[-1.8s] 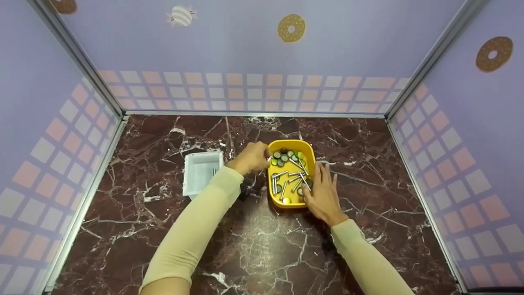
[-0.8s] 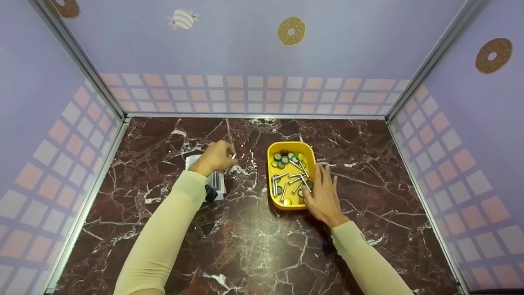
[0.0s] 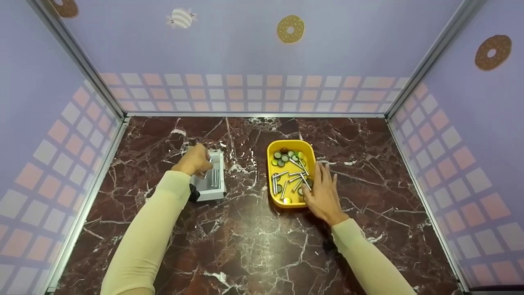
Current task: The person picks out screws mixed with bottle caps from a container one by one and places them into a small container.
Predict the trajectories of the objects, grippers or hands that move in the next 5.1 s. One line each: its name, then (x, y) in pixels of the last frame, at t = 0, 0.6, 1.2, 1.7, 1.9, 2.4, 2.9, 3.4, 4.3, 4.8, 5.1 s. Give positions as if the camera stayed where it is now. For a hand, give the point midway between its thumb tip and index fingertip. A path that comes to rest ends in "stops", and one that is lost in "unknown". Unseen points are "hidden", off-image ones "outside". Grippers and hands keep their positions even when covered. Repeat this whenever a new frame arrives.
silver metal screw: (210, 160) (210, 169) (211, 178) stops
left hand: (206, 163) (202, 172) (202, 168) (219, 152) (228, 146) (264, 146) (285, 157) (288, 168) (288, 171) (286, 176) (286, 178)

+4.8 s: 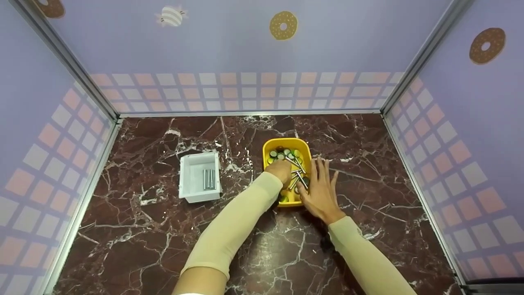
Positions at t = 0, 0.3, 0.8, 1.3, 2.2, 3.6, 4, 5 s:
silver metal screw: hidden hidden hidden hidden (268, 156) (213, 157) (204, 159) (203, 173)
left hand: (283, 175) (282, 176) (281, 174) (283, 169) (266, 155) (211, 154) (202, 159) (197, 165)

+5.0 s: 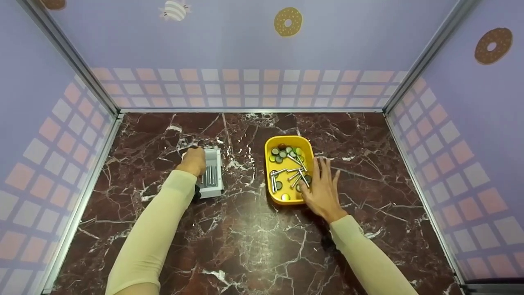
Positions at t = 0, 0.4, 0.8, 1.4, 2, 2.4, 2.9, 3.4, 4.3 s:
left hand: (198, 161) (199, 161) (204, 155) (231, 144) (266, 147) (281, 157) (294, 159) (298, 160) (293, 164)

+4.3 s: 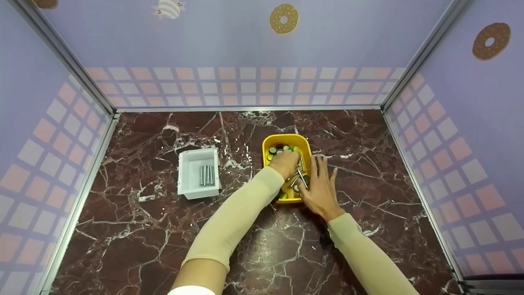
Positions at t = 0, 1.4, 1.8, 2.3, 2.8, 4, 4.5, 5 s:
silver metal screw: hidden (283, 157) (273, 155) (254, 152) (230, 152) (200, 159) (197, 163) (198, 169)
left hand: (291, 162) (279, 158) (270, 156) (253, 153) (230, 153) (198, 159) (194, 161) (194, 162)

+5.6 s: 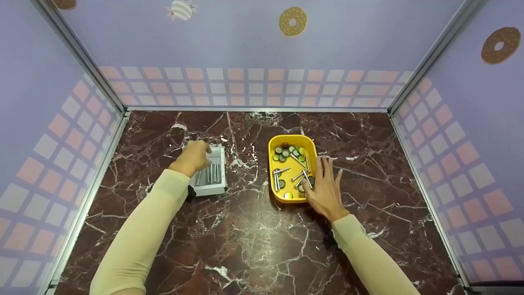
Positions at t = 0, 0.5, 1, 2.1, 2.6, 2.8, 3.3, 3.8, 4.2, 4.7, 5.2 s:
silver metal screw: (282, 170) (282, 170) (282, 170) hidden hidden hidden hidden hidden hidden hidden (284, 159)
left hand: (208, 154) (227, 145) (257, 145) (288, 157) (290, 158) (290, 159) (290, 160) (289, 160) (289, 160) (286, 161) (277, 161)

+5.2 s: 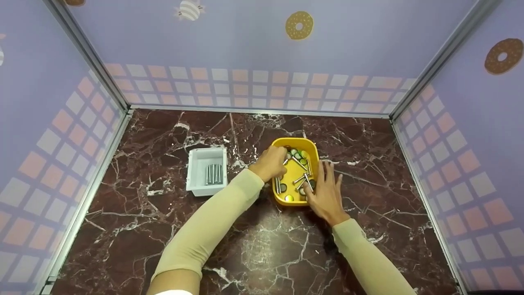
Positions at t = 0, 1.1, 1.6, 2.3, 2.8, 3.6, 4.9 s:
silver metal screw: (286, 161) (249, 152) (221, 153) (206, 159) (205, 163) (206, 178) hidden
left hand: (279, 163) (247, 152) (220, 152) (206, 158) (204, 159) (204, 158) (247, 147)

